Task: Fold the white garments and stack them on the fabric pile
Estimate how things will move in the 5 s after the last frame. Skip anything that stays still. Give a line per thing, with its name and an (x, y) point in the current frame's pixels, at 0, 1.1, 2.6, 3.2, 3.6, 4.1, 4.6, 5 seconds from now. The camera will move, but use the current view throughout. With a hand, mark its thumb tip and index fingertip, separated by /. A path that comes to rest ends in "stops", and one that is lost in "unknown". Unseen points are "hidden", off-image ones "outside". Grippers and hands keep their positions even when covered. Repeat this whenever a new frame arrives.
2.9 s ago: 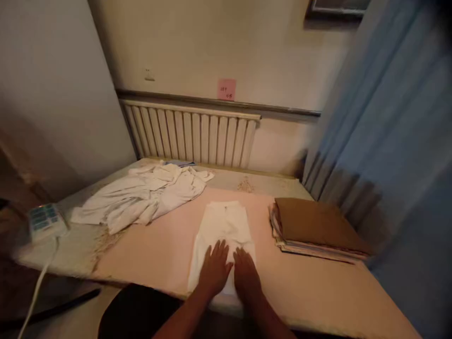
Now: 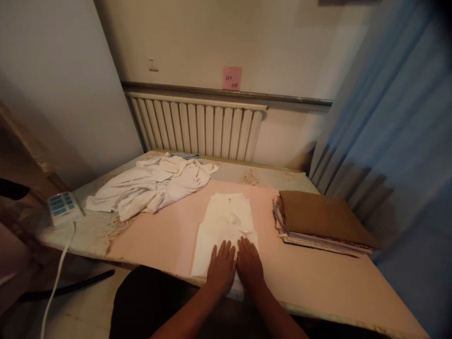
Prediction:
folded white garment: (227, 235) (227, 235) (227, 235) (227, 235) (227, 236) (227, 235) (227, 235) (227, 259)
left hand: (233, 259)/(236, 246) (226, 257)/(226, 240) (207, 251)/(210, 237) (197, 279)/(203, 252) (191, 266)/(203, 251) (196, 243)/(211, 234) (201, 241)/(211, 232) (194, 271)/(204, 258)
right hand: (241, 254)/(238, 242) (242, 253)/(239, 241) (253, 272)/(249, 252) (262, 279)/(249, 260) (263, 266)/(248, 254) (252, 251)/(244, 242) (249, 246)/(240, 237) (254, 275)/(245, 264)

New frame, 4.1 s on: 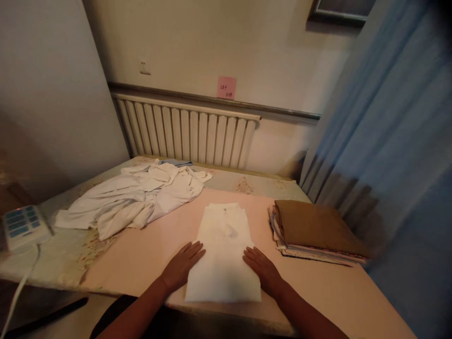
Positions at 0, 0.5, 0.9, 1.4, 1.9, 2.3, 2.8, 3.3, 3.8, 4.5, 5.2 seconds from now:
folded white garment: (224, 250) (224, 251) (226, 280) (227, 286) (227, 252) stops
left hand: (190, 262)/(207, 251) (196, 260)/(208, 249) (189, 298)/(200, 281) (195, 292)/(199, 299) (201, 247)/(198, 255) (198, 248)/(200, 250) (200, 249)/(199, 251) (235, 247)/(237, 232) stops
right hand: (252, 268)/(243, 258) (248, 262)/(239, 252) (256, 297)/(246, 285) (258, 303)/(251, 303) (253, 255)/(253, 263) (257, 252)/(255, 254) (255, 252)/(256, 254) (255, 253)/(255, 254) (257, 253)/(258, 248) stops

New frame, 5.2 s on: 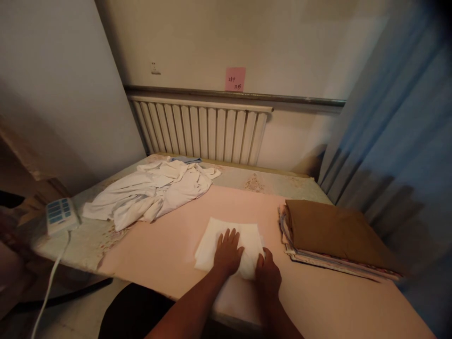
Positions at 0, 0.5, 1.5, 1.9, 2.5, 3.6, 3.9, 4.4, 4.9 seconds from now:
left hand: (242, 247)/(239, 233) (242, 247)/(239, 233) (242, 248)/(240, 234) (242, 249)/(239, 234) (241, 248)/(239, 234) (240, 251)/(239, 237) (238, 252)/(239, 236) (227, 246)/(229, 232) (218, 239)/(218, 226)
right hand: (262, 256)/(263, 250) (262, 256)/(263, 250) (263, 258)/(263, 252) (263, 258)/(263, 253) (262, 257)/(262, 251) (267, 260)/(266, 253) (236, 247)/(233, 235) (237, 243)/(237, 232) (249, 240)/(253, 230)

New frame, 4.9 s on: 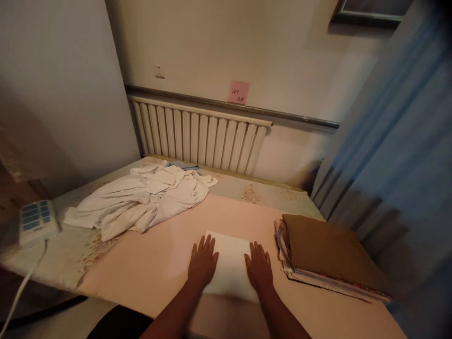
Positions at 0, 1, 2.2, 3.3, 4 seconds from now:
left hand: (215, 253)/(215, 239) (236, 271)/(238, 257) (213, 267)/(216, 250) (199, 248)/(200, 238) (197, 249)/(201, 246)
right hand: (247, 255)/(251, 244) (245, 263)/(244, 249) (240, 270)/(237, 258) stops

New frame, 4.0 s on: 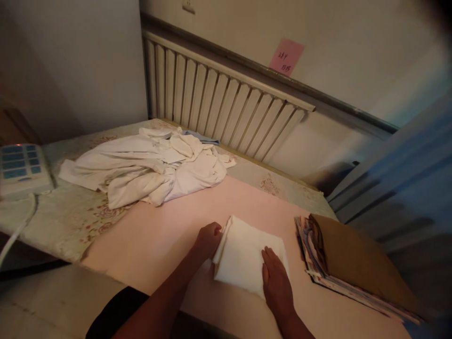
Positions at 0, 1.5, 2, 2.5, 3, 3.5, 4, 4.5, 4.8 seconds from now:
folded white garment: (250, 257) (250, 257) (250, 257) (250, 257) (250, 257) (250, 257) (253, 261) (255, 265) (255, 266)
left hand: (218, 234)/(221, 231) (219, 241)/(222, 229) (220, 237)/(221, 231) (225, 238)/(225, 229) (230, 243)/(227, 224) stops
right hand: (264, 266)/(262, 252) (264, 266)/(261, 251) (264, 266)/(262, 251) (265, 266)/(262, 252) (265, 266)/(262, 251) (265, 266)/(262, 251) (259, 235)/(255, 227) (258, 240)/(258, 233) (259, 240)/(259, 236)

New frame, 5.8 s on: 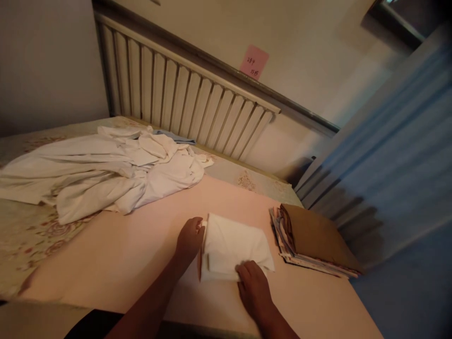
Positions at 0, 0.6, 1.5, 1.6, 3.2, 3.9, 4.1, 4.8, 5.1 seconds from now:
folded white garment: (236, 248) (234, 251) (236, 252) (236, 252) (236, 265) (230, 261) (216, 258) stops
left hand: (200, 227)/(203, 220) (210, 241)/(208, 227) (206, 251)/(208, 231) (207, 249)/(206, 230) (207, 231)/(206, 223) (195, 220)/(196, 216) (187, 218)/(189, 213) (215, 251)/(217, 235) (212, 252)/(212, 236)
right hand: (245, 279)/(236, 272) (250, 242)/(248, 231) (221, 250)/(220, 235) (221, 251)/(220, 235) (253, 243)/(256, 245) (241, 282)/(240, 292) (193, 310)/(196, 312) (222, 248)/(219, 234) (229, 248)/(227, 235)

